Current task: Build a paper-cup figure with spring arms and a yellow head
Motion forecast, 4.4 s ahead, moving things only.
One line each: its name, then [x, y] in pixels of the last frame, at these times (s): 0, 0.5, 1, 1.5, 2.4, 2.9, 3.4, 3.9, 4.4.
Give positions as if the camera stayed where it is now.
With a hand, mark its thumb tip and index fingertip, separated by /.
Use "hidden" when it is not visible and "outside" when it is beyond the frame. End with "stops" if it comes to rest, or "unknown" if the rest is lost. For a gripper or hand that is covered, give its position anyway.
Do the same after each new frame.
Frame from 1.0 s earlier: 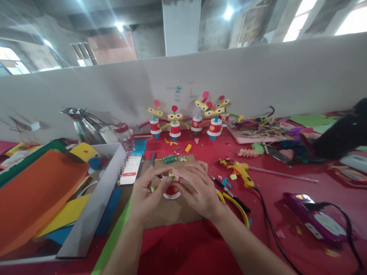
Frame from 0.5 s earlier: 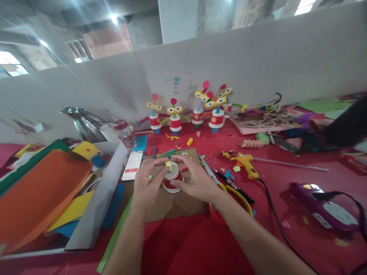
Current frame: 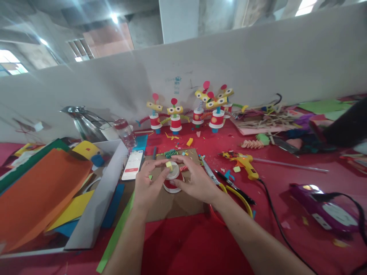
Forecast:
small yellow foam piece: [169, 165] [169, 165] [169, 167] [169, 167] [161, 160] [154, 161] stops
yellow hot glue gun: [244, 163] [244, 163] [244, 163] [244, 163] [244, 163] [235, 166] [204, 167] [130, 189] [148, 175]
left hand: [168, 169]/[168, 161] [168, 169]/[168, 162] [149, 161]/[149, 153] [140, 159]/[143, 160] [163, 163]/[161, 157] [156, 163]/[154, 157] stops
right hand: [171, 181]/[170, 158] [171, 180]/[171, 158] [171, 181]/[171, 159] [189, 158]/[189, 147] [239, 162]/[246, 161] [240, 168]/[246, 169] [227, 151]/[230, 150] [198, 169]/[199, 158] [191, 168]/[195, 160]

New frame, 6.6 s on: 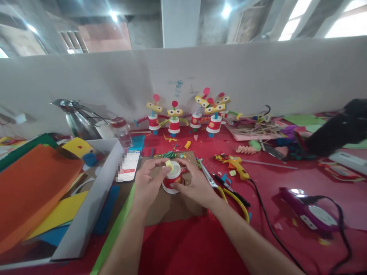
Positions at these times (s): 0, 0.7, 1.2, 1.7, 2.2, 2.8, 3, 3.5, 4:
left hand: [169, 167]/[168, 160] [170, 168]/[169, 161] [170, 168]/[170, 161] [179, 186]/[169, 158] [178, 184]/[175, 164] stops
right hand: [171, 185]/[174, 161] [170, 186]/[173, 165] [171, 188]/[173, 167] [176, 190]/[177, 163] [172, 169]/[164, 165] [174, 168]/[167, 166] [174, 169]/[167, 168] [175, 170]/[164, 172] [188, 162]/[179, 153]

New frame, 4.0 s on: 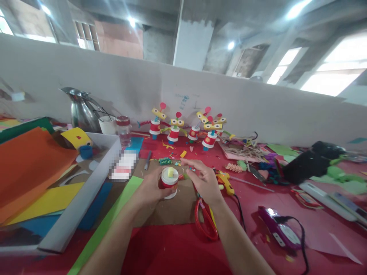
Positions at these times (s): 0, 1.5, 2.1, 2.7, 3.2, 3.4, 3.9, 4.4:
red and white paper cup: [169, 182] [167, 183] [167, 183] [167, 183] [168, 183] [168, 183] [157, 170] [166, 178]
small yellow foam piece: [170, 173] [170, 173] [170, 173] [170, 173] [170, 173] [170, 173] [152, 157] [168, 168]
left hand: [175, 189]/[175, 169] [152, 182]/[154, 179] [149, 182]/[153, 179] [149, 176]/[152, 173] [169, 196]/[170, 169] [173, 195]/[173, 172] [166, 174]/[160, 161] [176, 186]/[171, 169]
right hand: [187, 170]/[180, 160] [201, 171]/[195, 167] [191, 174]/[186, 171] [188, 177]/[182, 174] unknown

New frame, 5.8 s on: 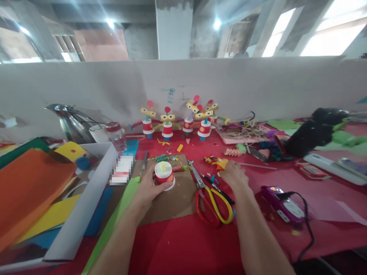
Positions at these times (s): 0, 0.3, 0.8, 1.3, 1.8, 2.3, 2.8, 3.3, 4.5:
yellow hot glue gun: [221, 163] [222, 164] [218, 151] [204, 155] [206, 164] stops
left hand: [172, 181]/[165, 165] [172, 183]/[165, 164] [143, 168]/[142, 168] [170, 183]/[161, 162] [170, 181]/[164, 164] stops
right hand: [223, 171]/[229, 164] [222, 171]/[224, 168] [217, 152]/[217, 155] [200, 160]/[200, 168] [202, 163]/[201, 180] [200, 164]/[203, 181] stops

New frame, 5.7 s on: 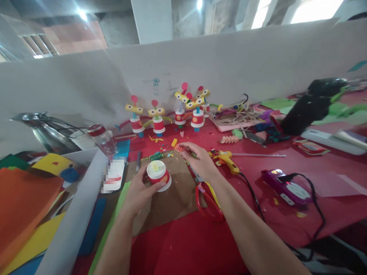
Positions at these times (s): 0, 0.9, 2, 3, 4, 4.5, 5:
red striped spring arm: [181, 149] [177, 161] [174, 163] [176, 162] [173, 163] stops
right hand: [181, 153]/[176, 148] [172, 167]/[169, 165] [170, 167]/[165, 165] [174, 168]/[171, 161] [170, 168]/[165, 166] [170, 167]/[165, 166] [192, 142]/[187, 134]

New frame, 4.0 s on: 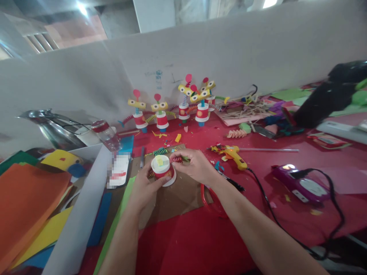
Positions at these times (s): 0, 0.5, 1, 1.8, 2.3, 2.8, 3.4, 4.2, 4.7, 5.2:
small yellow foam piece: hidden hidden [157, 160] [164, 159] [164, 158] [164, 158] [164, 158] [164, 158] [164, 158] hidden
yellow hot glue gun: [233, 154] [233, 154] [233, 154] [233, 154] [233, 154] [233, 154] [233, 154] [231, 142] [204, 156] [180, 167]
yellow and dark striped spring arm: hidden hidden hidden hidden [145, 176] [147, 177] [129, 165] [123, 166] [128, 170] [131, 170]
right hand: [174, 164]/[169, 161] [174, 163]/[169, 162] [198, 136]/[192, 127] [232, 128]/[224, 130] [230, 130]/[224, 132] [226, 131]/[220, 136] [232, 143]/[231, 141] [223, 150]/[225, 147] [198, 165]/[199, 165] [178, 174]/[182, 176]

